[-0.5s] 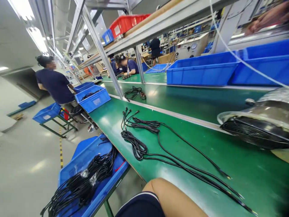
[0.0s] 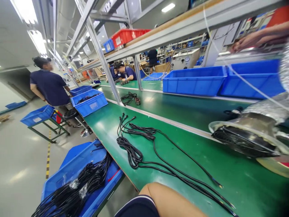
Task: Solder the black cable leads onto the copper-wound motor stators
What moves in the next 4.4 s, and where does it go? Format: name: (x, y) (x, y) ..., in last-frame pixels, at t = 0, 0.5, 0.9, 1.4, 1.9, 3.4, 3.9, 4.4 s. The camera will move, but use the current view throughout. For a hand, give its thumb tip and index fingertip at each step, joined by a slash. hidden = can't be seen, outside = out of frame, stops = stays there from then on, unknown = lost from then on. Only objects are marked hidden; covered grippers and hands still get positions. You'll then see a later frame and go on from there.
soldering iron: hidden outside (288, 216) (287, 216) outside outside outside outside
copper-wound motor stator: hidden outside (267, 208) (259, 201) (256, 202) outside outside (275, 209)

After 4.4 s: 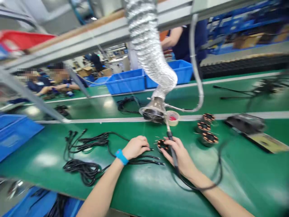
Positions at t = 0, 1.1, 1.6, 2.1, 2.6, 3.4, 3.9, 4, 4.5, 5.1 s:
soldering iron: (172, 145) (159, 139) (158, 140) (161, 134) (158, 143) (161, 143) (160, 141) (159, 141) (161, 141) (172, 149)
copper-wound motor stator: (162, 145) (154, 144) (153, 146) (148, 145) (151, 143) (151, 142) (153, 146) (154, 147) (155, 145) (156, 145)
left hand: (150, 149)/(150, 150) (146, 145)/(144, 143) (147, 146)/(145, 142) (141, 148)/(142, 139) (146, 143)/(147, 141) (149, 144)/(149, 144) (151, 149)/(150, 152) (151, 149)/(151, 152) (148, 140)/(147, 144) (146, 138)/(146, 140)
right hand: (163, 149)/(163, 143) (150, 142)/(151, 139) (149, 144)/(152, 139) (149, 142)/(151, 139) (146, 143)/(152, 136) (149, 144)/(155, 138) (151, 144)/(152, 138) (151, 145)/(151, 139) (154, 142)/(153, 139) (166, 141)/(158, 142)

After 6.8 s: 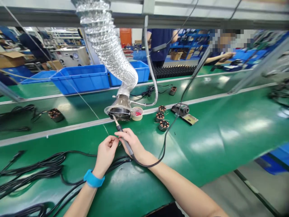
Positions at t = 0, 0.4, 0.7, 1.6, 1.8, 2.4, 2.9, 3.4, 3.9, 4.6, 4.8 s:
soldering iron: (124, 137) (125, 140) (126, 138) (135, 139) (143, 146) (143, 140) (143, 140) (139, 141) (125, 138) (125, 141) (125, 143)
bundled black cable: (45, 166) (53, 164) (48, 164) (44, 165) stops
right hand: (121, 139)/(114, 133) (123, 143)/(116, 137) (124, 141)/(118, 136) (130, 137)/(127, 134) (136, 141)/(131, 145) (138, 135)/(133, 141) (139, 135)/(134, 140) (133, 137)/(129, 137) (123, 141)/(117, 134) (125, 145)/(117, 138) (123, 146)/(116, 140)

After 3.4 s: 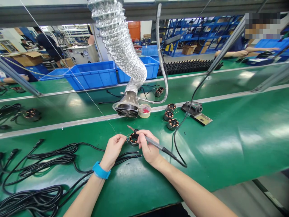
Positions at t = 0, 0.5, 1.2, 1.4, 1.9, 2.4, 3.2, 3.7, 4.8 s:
soldering iron: (147, 139) (132, 135) (133, 138) (132, 139) (136, 138) (140, 136) (151, 144) (152, 153) (153, 149)
right hand: (141, 134)/(136, 134) (130, 138)/(124, 130) (132, 141)/(125, 135) (130, 143)/(124, 136) (132, 143)/(128, 135) (135, 138)/(134, 131) (145, 137)/(141, 140) (144, 145)/(139, 151) (149, 141)/(142, 148)

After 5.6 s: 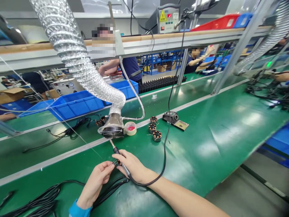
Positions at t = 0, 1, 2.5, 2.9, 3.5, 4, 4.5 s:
soldering iron: (120, 159) (121, 161) (120, 159) (142, 148) (154, 138) (132, 157) (123, 158)
copper-wound motor stator: (117, 163) hidden (107, 157) (102, 151) stops
copper-wound motor stator: (157, 136) (157, 136) (157, 136) (157, 136) (155, 136) (133, 154) (121, 156)
bundled black cable: (41, 204) (52, 194) (25, 213) (30, 212) (32, 209) stops
left hand: (116, 164)/(113, 170) (115, 160)/(112, 168) (99, 153)/(103, 156) (93, 150)/(99, 151) (105, 160)/(108, 162) (112, 161)/(117, 164) (108, 165)/(112, 168)
right hand: (119, 166)/(113, 157) (121, 165)/(114, 161) (116, 162)/(112, 157) (138, 149)/(134, 145) (147, 141)/(150, 135) (128, 161)/(125, 157) (120, 164)/(114, 160)

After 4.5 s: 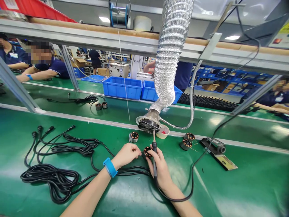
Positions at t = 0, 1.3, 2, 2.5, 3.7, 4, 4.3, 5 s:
soldering iron: (154, 156) (155, 155) (157, 155) (157, 153) (161, 155) (161, 154) (161, 155) (163, 157)
left hand: (140, 152)/(141, 157) (148, 149)/(145, 156) (148, 155)/(146, 160) (137, 151)/(134, 154) (146, 153)/(147, 157) (148, 156)/(149, 160) stops
right hand: (149, 158)/(147, 152) (147, 158)/(147, 152) (147, 157)/(150, 151) (147, 157)/(150, 150) (151, 156)/(153, 152) (151, 156)/(153, 154) stops

